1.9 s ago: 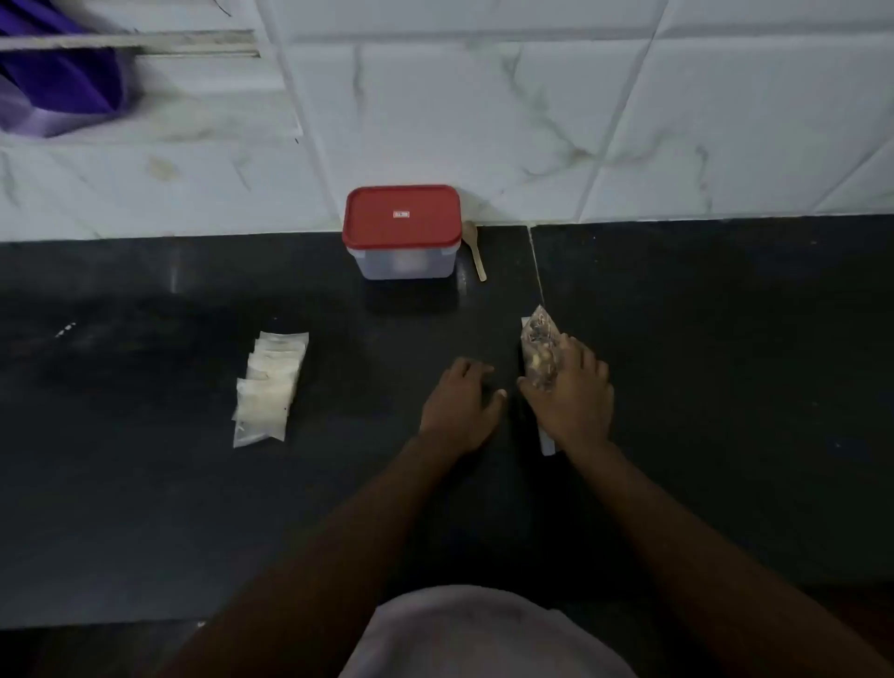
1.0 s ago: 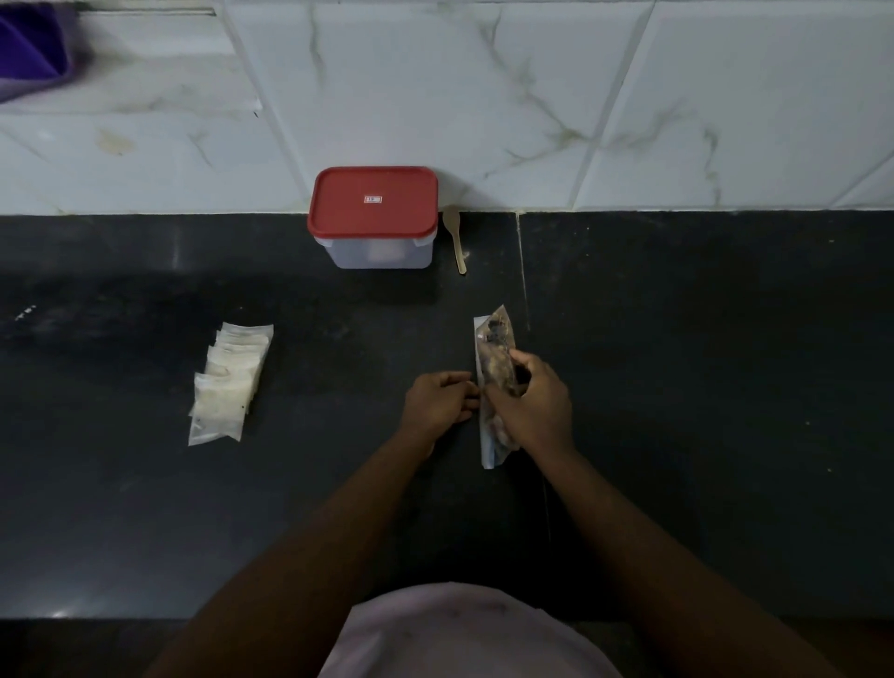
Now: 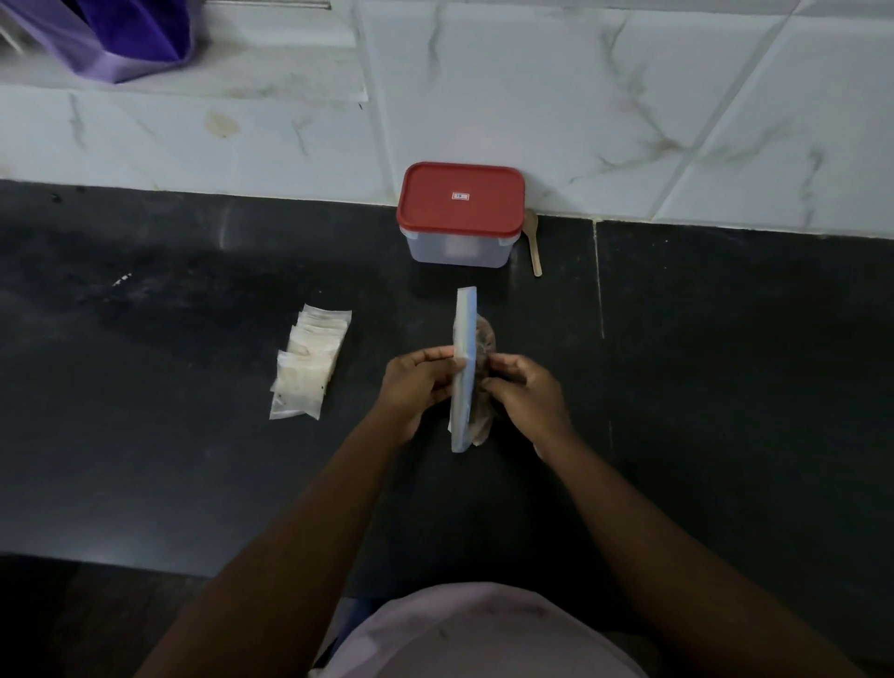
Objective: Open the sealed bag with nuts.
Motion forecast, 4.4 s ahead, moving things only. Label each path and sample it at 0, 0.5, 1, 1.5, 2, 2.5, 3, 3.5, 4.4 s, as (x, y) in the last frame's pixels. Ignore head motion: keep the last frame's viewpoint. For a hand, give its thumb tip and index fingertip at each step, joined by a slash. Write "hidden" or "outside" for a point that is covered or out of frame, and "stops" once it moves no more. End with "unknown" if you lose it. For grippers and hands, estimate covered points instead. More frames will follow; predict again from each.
large zip bag of nuts with blue seal: (472, 377) (454, 372) (448, 373) (447, 367) (447, 365) (445, 366) (446, 354) (452, 350) (460, 353)
left hand: (462, 364)/(460, 354) (434, 355)/(446, 350) (429, 325)/(442, 336) (427, 336)/(445, 341) (428, 320)/(440, 322) (423, 327)/(434, 330) (395, 318)/(399, 323) (398, 318)/(390, 314) (400, 318)/(418, 321)
right hand: (488, 382)/(489, 359) (440, 352)/(446, 344) (440, 334)/(442, 325) (435, 342)/(451, 327) (442, 324)/(441, 324) (444, 334)/(444, 330) (493, 325)/(497, 318) (522, 316)/(526, 318) (525, 330)/(507, 326)

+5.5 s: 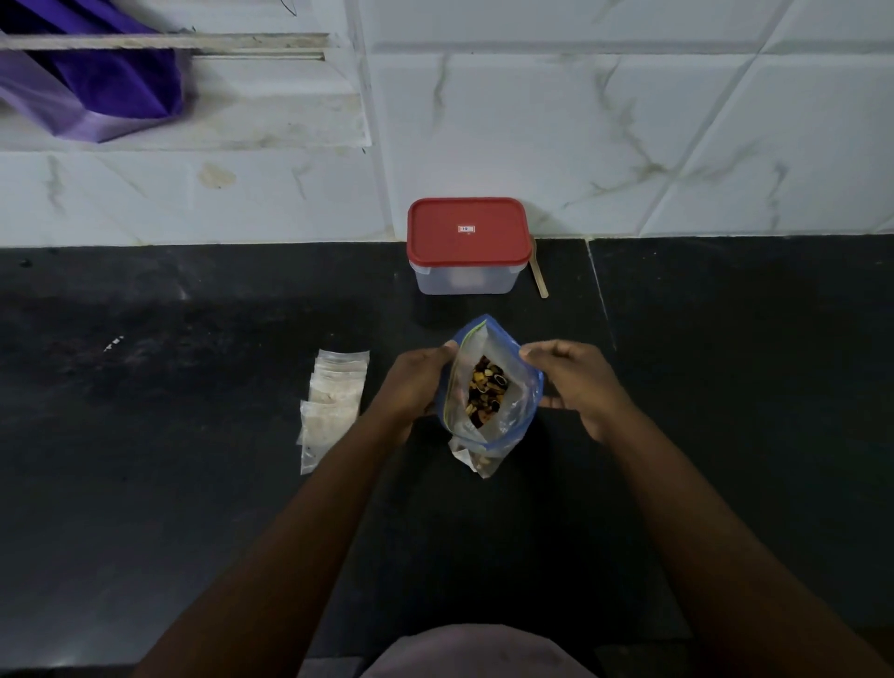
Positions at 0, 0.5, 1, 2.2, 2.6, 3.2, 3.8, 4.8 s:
large zip bag of nuts with blue seal: (487, 396) (502, 394) (496, 400) (489, 403) (500, 408) (494, 427) (502, 431) (496, 416)
left hand: (449, 342)/(463, 360) (457, 320)/(476, 343) (470, 343)/(482, 355) (455, 421)/(459, 397) (451, 421)/(463, 400) (446, 396)/(449, 410) (461, 391)/(476, 397) (448, 422)/(454, 414)
right hand: (525, 357)/(519, 355) (520, 333)/(504, 349) (526, 341)/(511, 352) (539, 398)/(522, 390) (566, 383)/(524, 381) (533, 385)/(530, 386) (546, 403)/(522, 408) (558, 425)/(539, 417)

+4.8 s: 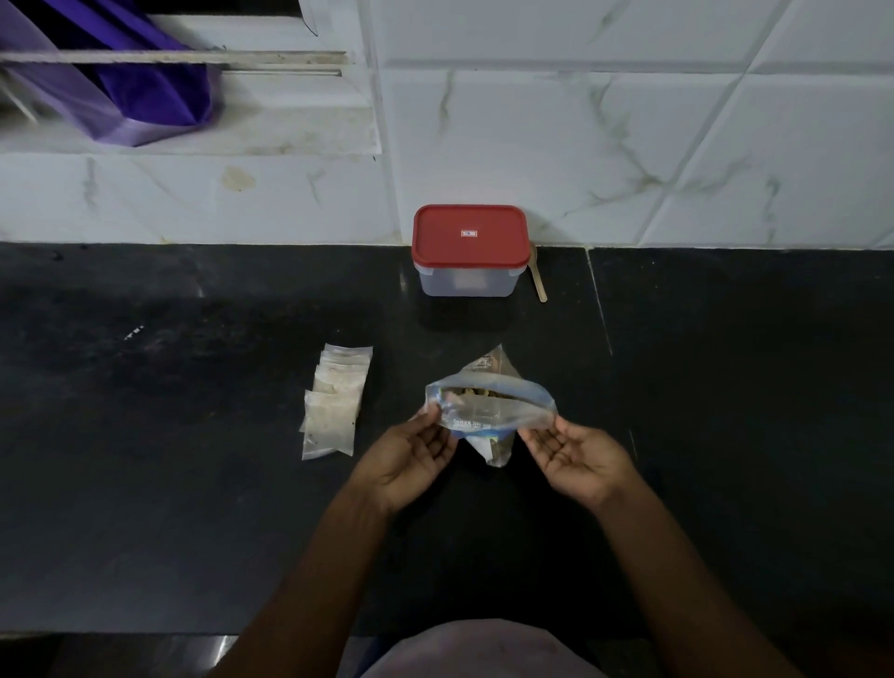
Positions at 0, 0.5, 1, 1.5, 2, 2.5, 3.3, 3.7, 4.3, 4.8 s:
large zip bag of nuts with blue seal: (490, 408) (493, 422) (487, 424) (493, 430) (489, 428) (495, 417) (495, 417) (507, 407) (502, 423) (499, 423)
left hand: (443, 410)/(450, 404) (448, 413)/(469, 404) (455, 389)/(462, 395) (463, 388)/(473, 401) (454, 432)/(445, 435) (466, 447)/(469, 431) (481, 450)/(481, 453) (482, 433)/(485, 425) (466, 447)/(453, 437) (476, 379)/(478, 383)
right hand: (550, 419)/(532, 412) (537, 419)/(517, 412) (521, 388)/(520, 389) (536, 403)/(516, 409) (516, 421)/(533, 438) (536, 427)/(522, 423) (515, 440)/(518, 445) (538, 436)/(519, 431) (557, 435)/(552, 426) (535, 377)/(531, 379)

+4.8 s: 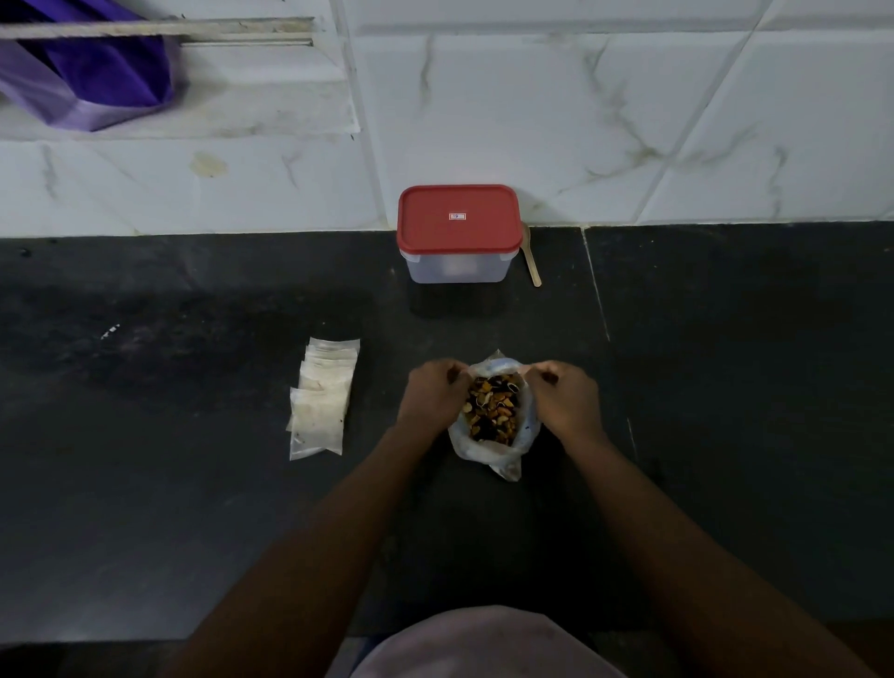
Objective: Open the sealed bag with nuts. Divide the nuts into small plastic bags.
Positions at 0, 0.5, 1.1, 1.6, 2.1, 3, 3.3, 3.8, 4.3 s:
large zip bag of nuts with blue seal: (493, 415) (494, 419) (503, 421) (503, 420) (543, 405) (578, 390) stops
left hand: (467, 372)/(470, 375) (469, 391)/(463, 383) (475, 439)/(477, 430) (449, 395)/(486, 400) (478, 374)/(519, 381) (517, 358)/(547, 368) (528, 364)/(550, 369) (521, 382)/(506, 361) (417, 405)/(393, 380)
right hand: (529, 368)/(525, 369) (530, 388)/(537, 390) (537, 428)/(531, 418) (550, 393)/(524, 394) (613, 372)/(569, 379) (647, 355)/(600, 366) (641, 358)/(609, 364) (568, 367)/(566, 350) (468, 390)/(465, 378)

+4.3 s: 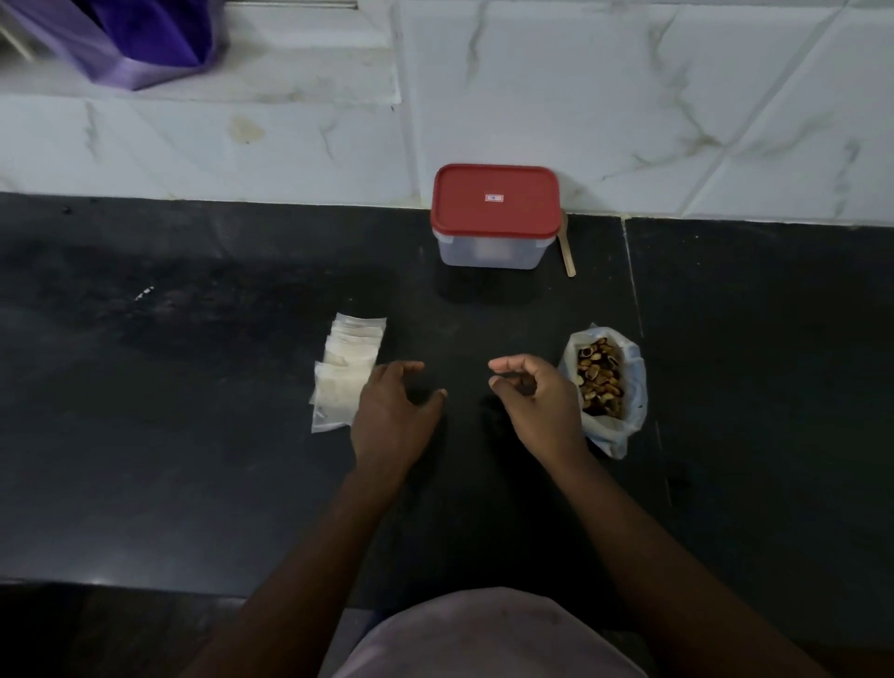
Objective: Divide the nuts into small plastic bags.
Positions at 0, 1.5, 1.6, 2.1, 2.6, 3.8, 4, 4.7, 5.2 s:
small clear plastic bag: (338, 397) (438, 391) (450, 387) (503, 369) (528, 368) (546, 380) (548, 371) (532, 386) (533, 384)
left hand: (442, 389)/(420, 362) (443, 423)/(423, 358) (461, 428)/(434, 355) (459, 377)/(464, 369) (486, 387)/(478, 361) (540, 375)/(532, 377) (542, 371)/(536, 370) (556, 415)/(548, 356) (550, 410)/(544, 368)
right hand: (496, 378)/(493, 365) (454, 386)/(445, 366) (470, 385)/(460, 362) (538, 369)/(536, 351) (564, 369)/(564, 350) (561, 378)/(568, 360) (564, 370)/(566, 357) (539, 377)/(543, 366) (538, 376)/(537, 364)

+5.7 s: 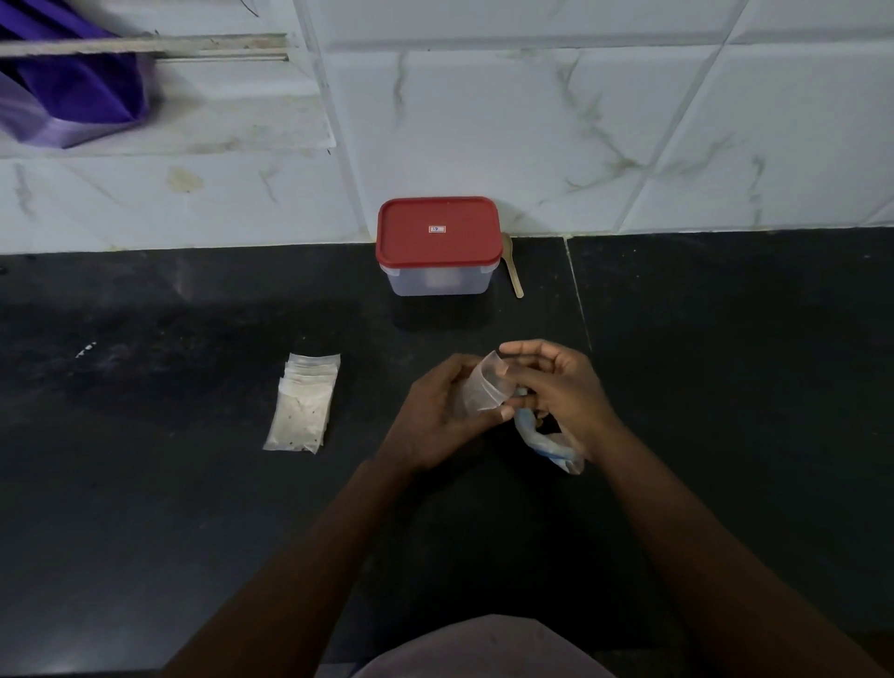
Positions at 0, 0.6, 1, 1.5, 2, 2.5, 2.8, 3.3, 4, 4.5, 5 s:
small clear plastic bag: (483, 387) (465, 349) (468, 349) (469, 354) (491, 384) (508, 413) (512, 414) (515, 420) (519, 416) (509, 405) (513, 404)
small wooden spoon: (511, 266) (511, 266) (511, 264) (526, 269) (579, 341) (584, 379) (586, 374) (589, 380) (597, 376) (594, 371) (564, 381)
left hand: (507, 405)/(493, 361) (500, 370)/(477, 333) (502, 373)/(480, 329) (501, 378)/(480, 334) (525, 413)/(503, 361) (538, 443)/(512, 400) (542, 442)/(515, 399) (545, 446)/(523, 404) (549, 443)/(525, 402) (537, 434)/(510, 387) (542, 429)/(523, 385)
right hand: (504, 370)/(501, 352) (518, 301)/(528, 284) (505, 289)/(526, 278) (538, 280)/(538, 281) (596, 349)/(604, 340) (575, 389)/(581, 378) (587, 375)/(589, 370) (587, 379)/(587, 377) (608, 361)/(599, 380) (609, 358)/(601, 373) (572, 366)/(567, 379)

